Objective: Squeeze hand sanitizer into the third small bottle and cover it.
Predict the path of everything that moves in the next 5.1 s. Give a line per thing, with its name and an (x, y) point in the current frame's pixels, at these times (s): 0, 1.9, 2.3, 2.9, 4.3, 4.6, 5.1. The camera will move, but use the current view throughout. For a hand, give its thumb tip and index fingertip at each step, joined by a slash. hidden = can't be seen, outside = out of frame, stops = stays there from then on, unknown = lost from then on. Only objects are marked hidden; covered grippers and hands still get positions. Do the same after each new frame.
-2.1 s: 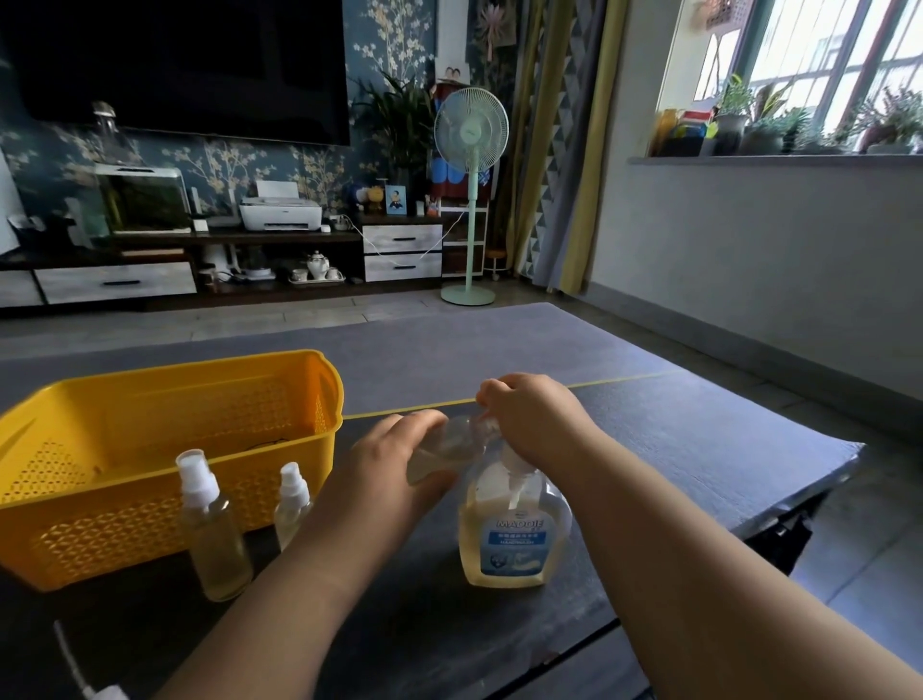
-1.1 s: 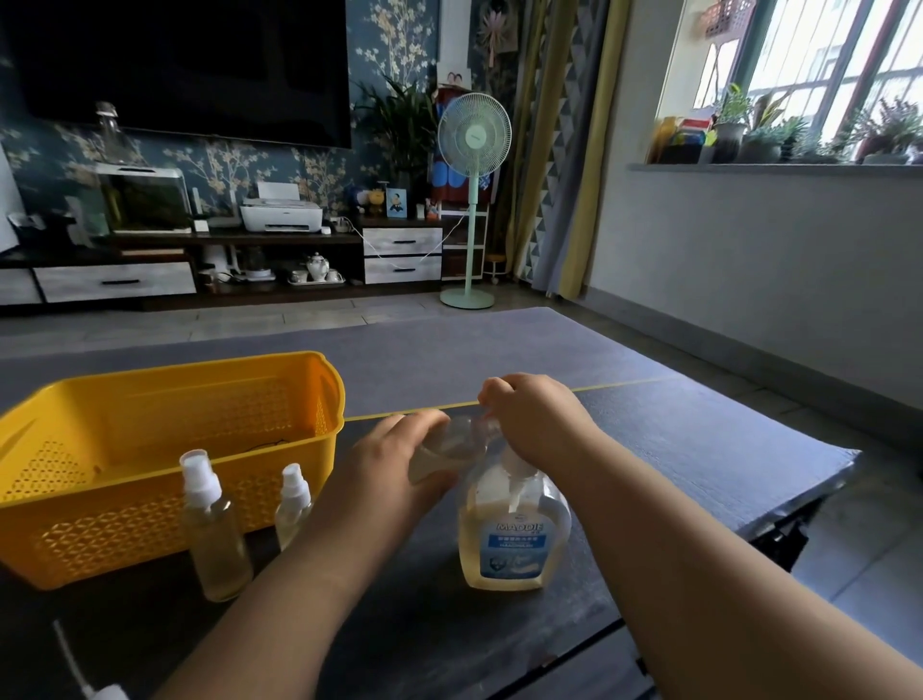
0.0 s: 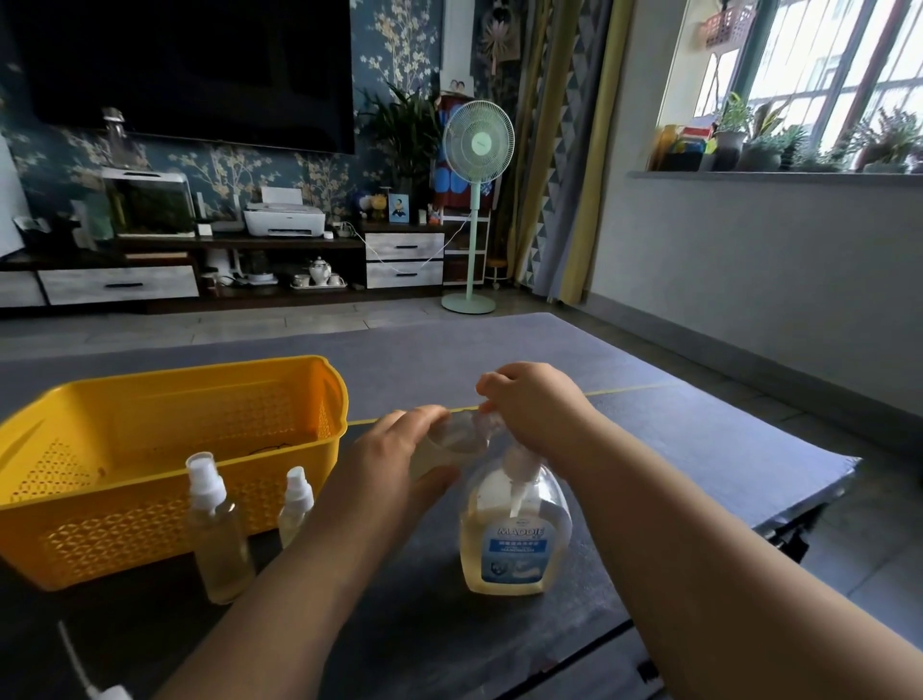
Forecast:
right hand: (492, 378)/(489, 399) (499, 378)/(501, 399) (509, 417)/(495, 407) (502, 394)/(498, 394) (502, 394)/(493, 411) (494, 386)/(487, 398) (501, 393)/(492, 410)

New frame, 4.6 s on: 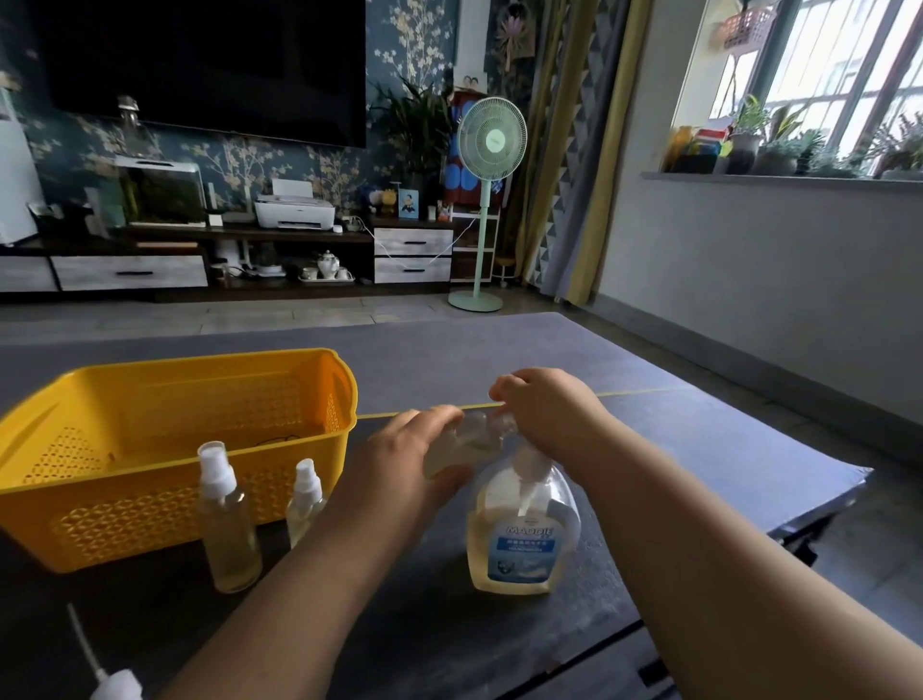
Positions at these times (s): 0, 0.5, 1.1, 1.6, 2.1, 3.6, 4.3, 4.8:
clear small plastic bottle: (463, 443) (460, 450) (460, 454) (462, 440) (464, 452) outside outside (9, 609)
white spray cap with dip tube: (115, 684) (115, 684) (115, 684) (115, 684) (115, 684) outside (25, 495) (42, 426)
left hand: (474, 437)/(467, 378) (472, 455)/(466, 398) (471, 449)/(466, 394) (472, 449)/(464, 390) (474, 449)/(470, 400) (39, 614)/outside (21, 596)/(9, 598) (47, 621)/(25, 580)
right hand: (505, 385)/(497, 396) (512, 391)/(501, 409) (506, 394)/(497, 415) (507, 380)/(500, 395) (508, 398)/(499, 413) outside (73, 477)/(86, 485) (108, 406)/(101, 401)

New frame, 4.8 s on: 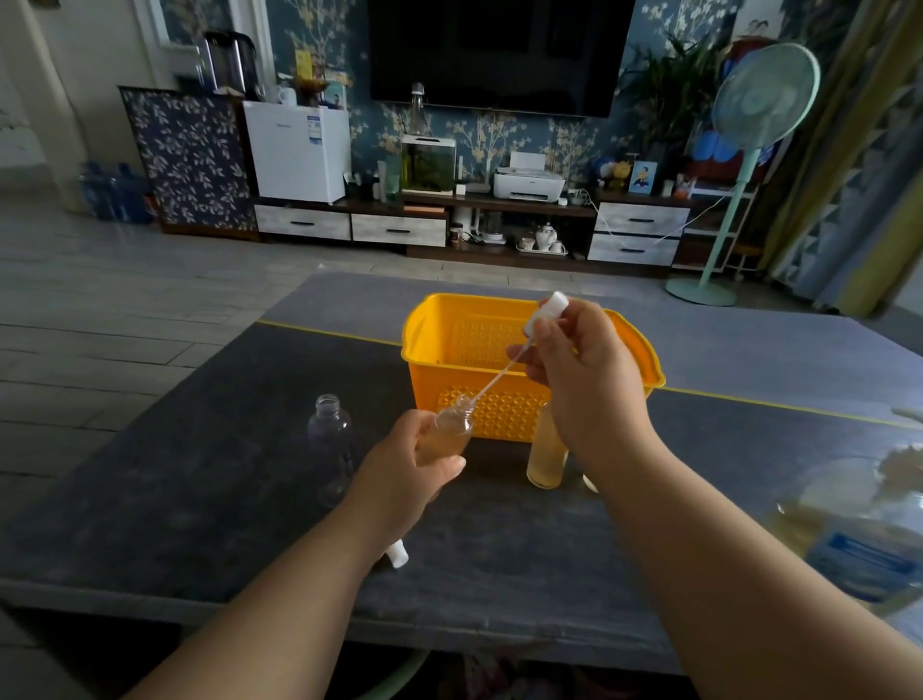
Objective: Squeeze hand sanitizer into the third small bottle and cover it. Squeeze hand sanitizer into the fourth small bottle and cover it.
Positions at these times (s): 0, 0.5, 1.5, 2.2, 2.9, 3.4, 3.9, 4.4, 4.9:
clear small plastic bottle: (443, 439) (459, 441) (460, 442) (462, 440) (457, 440) (472, 428) (480, 428) (477, 443) (478, 442)
white spray cap with dip tube: (544, 318) (488, 394) (485, 391) (484, 392) (476, 392) (479, 376) (486, 380) stops
small clear bottle with purple print: (332, 447) (332, 447) (332, 447) (332, 447) (332, 447) (332, 447) (332, 447) (331, 423) (329, 396)
left hand: (461, 455)/(450, 424) (479, 462)/(472, 425) (482, 453)/(467, 424) (485, 448)/(468, 421) (481, 449)/(463, 424) (498, 429)/(484, 409) (505, 428)/(484, 394) (382, 397)/(354, 341) (369, 399)/(341, 360)
right hand: (541, 316)/(536, 311) (483, 387)/(483, 395) (466, 385)/(488, 377) (469, 381)/(476, 371) (468, 392)/(468, 391) (472, 379)/(476, 379) (480, 383)/(483, 381) (477, 379)/(483, 384) (507, 339)/(521, 323)

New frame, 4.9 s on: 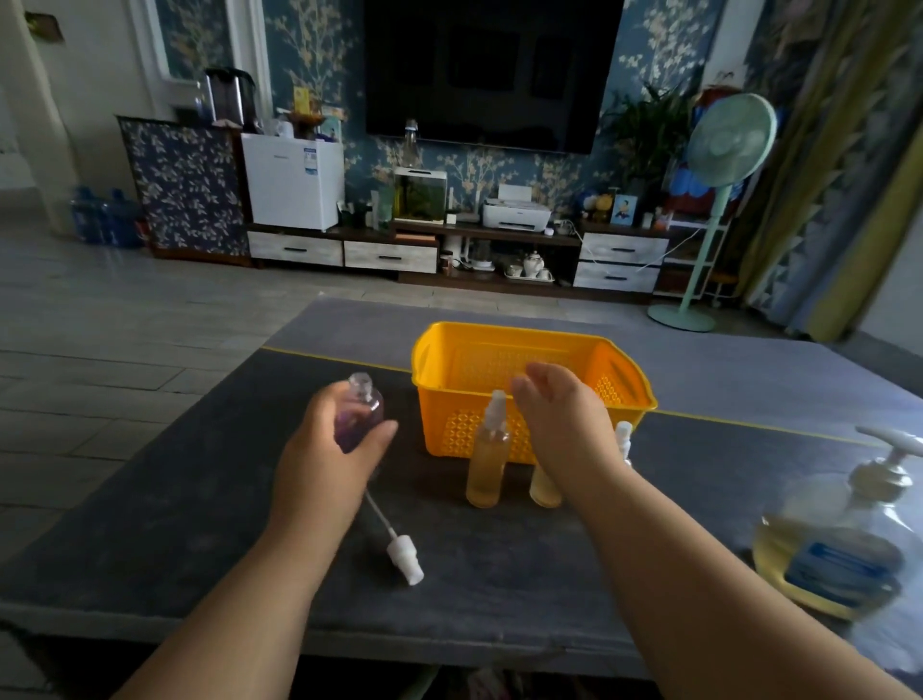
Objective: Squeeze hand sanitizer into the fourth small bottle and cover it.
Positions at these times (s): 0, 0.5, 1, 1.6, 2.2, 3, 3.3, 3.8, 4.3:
small clear bottle with purple print: (356, 420) (708, 434) (798, 445) (799, 433) (809, 439) (794, 435) (785, 446) (788, 435) (798, 445)
left hand: (391, 423)/(364, 386) (733, 457)/(714, 426) (817, 465)/(803, 415) (828, 449)/(797, 400) (820, 456)/(804, 385) (800, 449)/(789, 395) (799, 457)/(789, 406) (798, 448)/(792, 395) (811, 446)/(802, 397)
right hand: (517, 367)/(528, 351) (784, 341)/(767, 332) (874, 386)/(843, 390) (848, 422)/(830, 419) (844, 375)/(835, 405) (844, 382)/(823, 410) (835, 401)/(819, 431) (840, 383)/(824, 413) (834, 404)/(815, 432)

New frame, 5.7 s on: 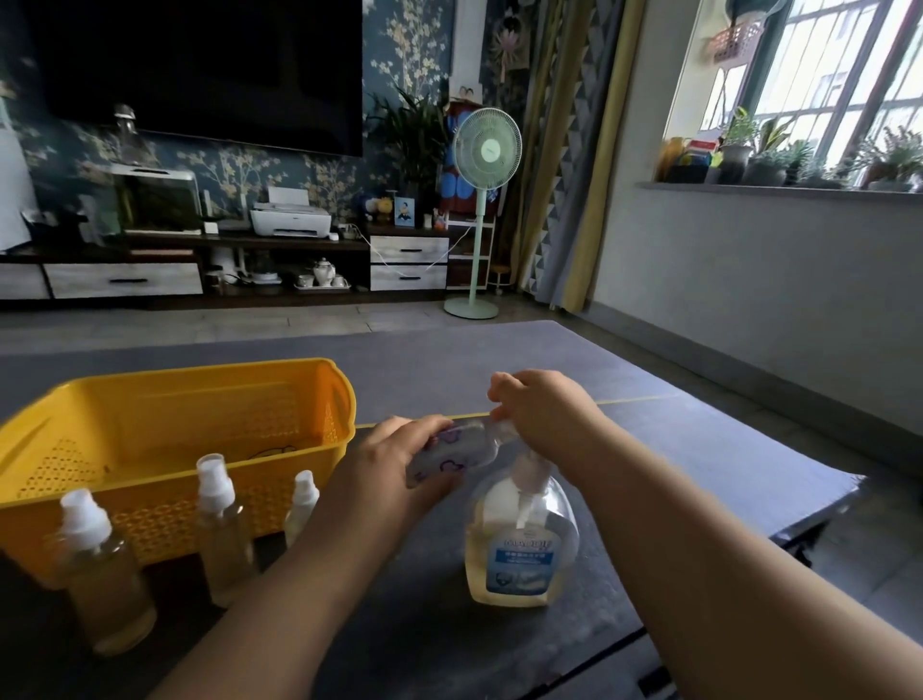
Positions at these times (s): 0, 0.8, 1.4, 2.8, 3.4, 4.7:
right hand: (499, 373)/(496, 404) (500, 377)/(499, 404) (503, 392)/(499, 419) (504, 400)/(499, 424) (505, 378)/(499, 405) (503, 401)/(496, 423)

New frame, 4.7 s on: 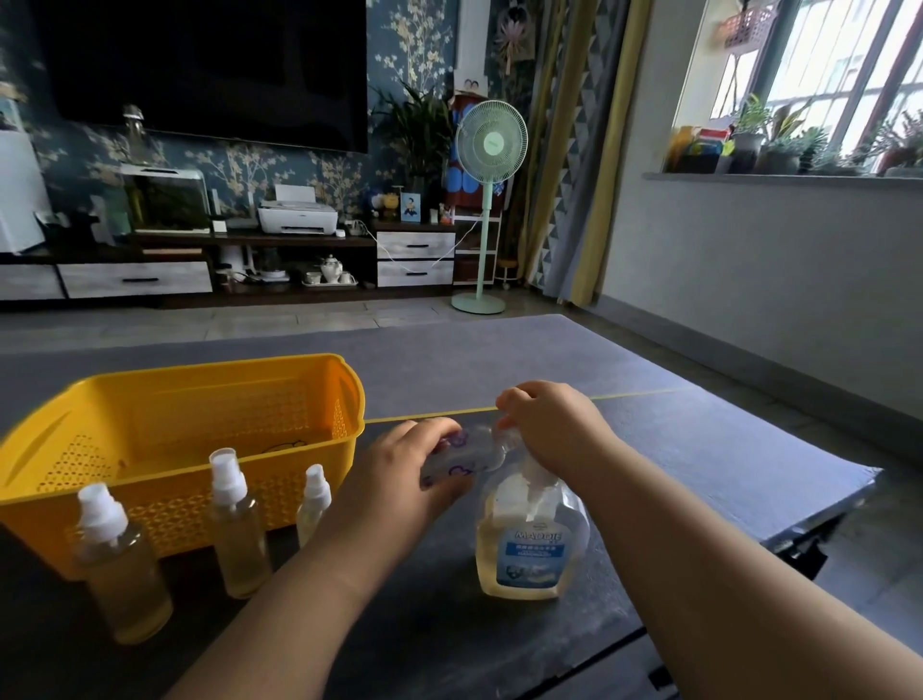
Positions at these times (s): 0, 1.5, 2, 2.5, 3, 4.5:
right hand: (512, 394)/(505, 416) (510, 382)/(503, 399) (510, 379)/(504, 398) (515, 391)/(507, 410) (510, 373)/(507, 394) (513, 397)/(504, 417)

